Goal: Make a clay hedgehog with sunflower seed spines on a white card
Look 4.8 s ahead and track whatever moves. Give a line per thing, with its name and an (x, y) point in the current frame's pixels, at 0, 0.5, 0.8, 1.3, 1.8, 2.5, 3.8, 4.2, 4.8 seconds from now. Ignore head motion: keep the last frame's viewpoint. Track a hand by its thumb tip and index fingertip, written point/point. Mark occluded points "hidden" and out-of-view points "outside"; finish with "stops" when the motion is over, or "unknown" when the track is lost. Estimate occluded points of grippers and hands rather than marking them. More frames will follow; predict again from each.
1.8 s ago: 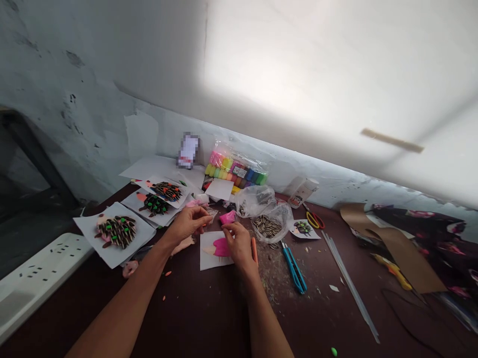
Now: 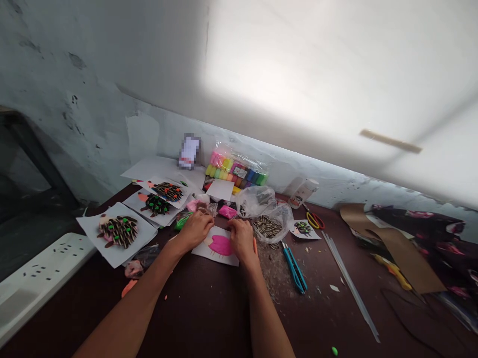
small brown clay piece: hidden (221, 222) (221, 226) hidden hidden (225, 225) (230, 231) (227, 227) (225, 229)
left hand: (212, 221)/(214, 225) (220, 223)/(220, 223) (225, 224)/(219, 229) (204, 221)/(212, 221) (205, 223)/(210, 225) (228, 224)/(224, 232) (221, 224)/(220, 224) (225, 223)/(220, 230) (225, 227)/(219, 231)
right hand: (234, 226)/(225, 224) (223, 225)/(220, 219) (221, 227)/(219, 227) (234, 227)/(235, 231) (239, 229)/(238, 233) (224, 225)/(223, 227) (235, 231)/(230, 232) (229, 227)/(224, 228) (226, 229)/(227, 231)

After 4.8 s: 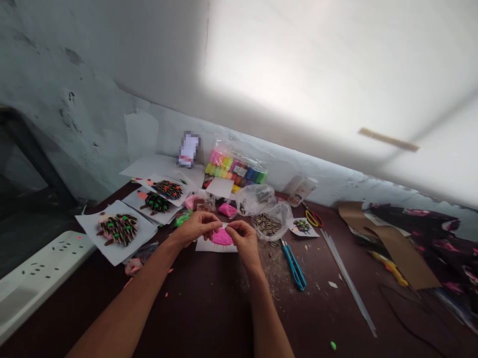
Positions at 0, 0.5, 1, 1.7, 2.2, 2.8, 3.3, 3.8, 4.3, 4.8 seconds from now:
small brown clay piece: (226, 227) (222, 228) (222, 228) (223, 235) (217, 245) (214, 246) (215, 245) (215, 246) (216, 245) hidden
left hand: (226, 225)/(219, 229) (225, 225)/(220, 231) (225, 226)/(219, 231) (219, 223)/(218, 227) (210, 226)/(212, 227) (211, 228)/(212, 233) stops
right hand: (226, 227)/(227, 228) (222, 228)/(221, 226) (222, 228)/(222, 227) (224, 234)/(221, 236) (219, 245)/(217, 245) (216, 244)/(216, 247) (222, 248)/(215, 245) (221, 251)/(214, 246) (223, 251)/(214, 245) (218, 255)/(214, 252)

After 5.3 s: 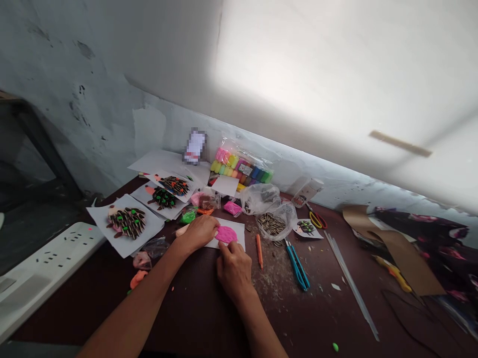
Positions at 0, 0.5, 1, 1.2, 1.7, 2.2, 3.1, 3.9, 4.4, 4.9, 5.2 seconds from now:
small brown clay piece: hidden hidden hidden hidden hidden hidden (233, 236) (230, 245) stops
left hand: (215, 227)/(218, 231) (215, 228)/(218, 231) (215, 227)/(218, 231) (215, 227)/(218, 230) (215, 227)/(218, 232) (215, 225)/(219, 222) (236, 236)/(242, 226) (218, 243)/(235, 229) stops
right hand: (223, 256)/(218, 243) (227, 252)/(219, 240) (224, 255)/(217, 242) (225, 255)/(218, 242) (227, 254)/(217, 241) (233, 247)/(227, 236) (233, 237)/(229, 238) (232, 245)/(230, 247) (231, 244)/(229, 246) (230, 248)/(226, 246) (234, 249)/(227, 245)

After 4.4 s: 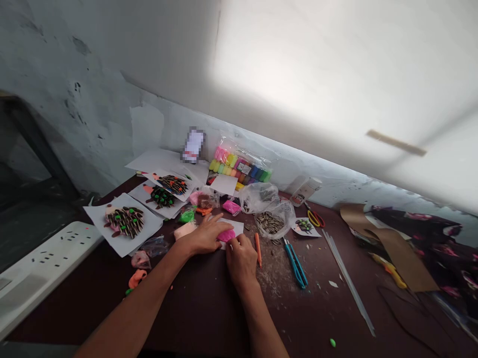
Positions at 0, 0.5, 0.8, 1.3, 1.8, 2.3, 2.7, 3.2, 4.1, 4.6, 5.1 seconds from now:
left hand: (217, 243)/(235, 230) (217, 243)/(233, 229) (218, 243)/(233, 229) (217, 243)/(233, 229) (218, 243)/(232, 230) (217, 243)/(232, 230) (218, 243)/(232, 230) (218, 243)/(231, 230) (218, 244)/(231, 230) (207, 213)/(216, 210) (205, 215)/(215, 213)
right hand: (230, 243)/(228, 245) (229, 247)/(224, 245) (233, 247)/(226, 244) (232, 250)/(225, 246) (230, 250)/(224, 246) (230, 250)/(225, 248) (233, 254)/(226, 243) (232, 251)/(226, 242) (239, 251)/(229, 241) (248, 228)/(241, 222) (246, 224)/(240, 223)

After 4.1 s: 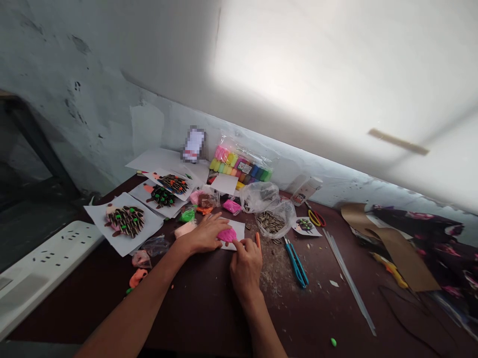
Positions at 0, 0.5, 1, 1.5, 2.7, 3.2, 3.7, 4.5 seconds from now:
small clear bag of brown clay: (209, 199) (209, 199) (209, 199) (209, 199) (212, 198) (218, 207) (220, 210) (219, 213)
left hand: (219, 244)/(231, 229) (207, 212)/(217, 209) (206, 214)/(216, 212) (204, 210)/(214, 209) (203, 209)/(212, 207) (216, 214)/(220, 195) (214, 213)/(223, 202) (214, 215)/(224, 207)
right hand: (240, 251)/(230, 240) (248, 227)/(241, 222) (246, 224)/(240, 223) (248, 222)/(241, 217) (219, 201)/(221, 196) (225, 203)/(224, 203) (227, 205)/(225, 207) (223, 212)/(221, 211)

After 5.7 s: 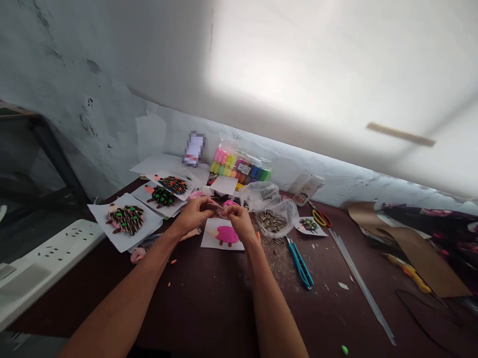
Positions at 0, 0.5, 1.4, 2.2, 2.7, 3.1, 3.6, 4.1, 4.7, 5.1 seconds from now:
right hand: (227, 214)/(223, 216) (216, 212)/(215, 213) (217, 215)/(212, 214) (215, 216)/(213, 216) (217, 218)/(210, 214) (219, 218)/(212, 218) (219, 219)/(213, 217) (219, 222)/(215, 221) (219, 216)/(221, 214) (216, 211)/(220, 210)

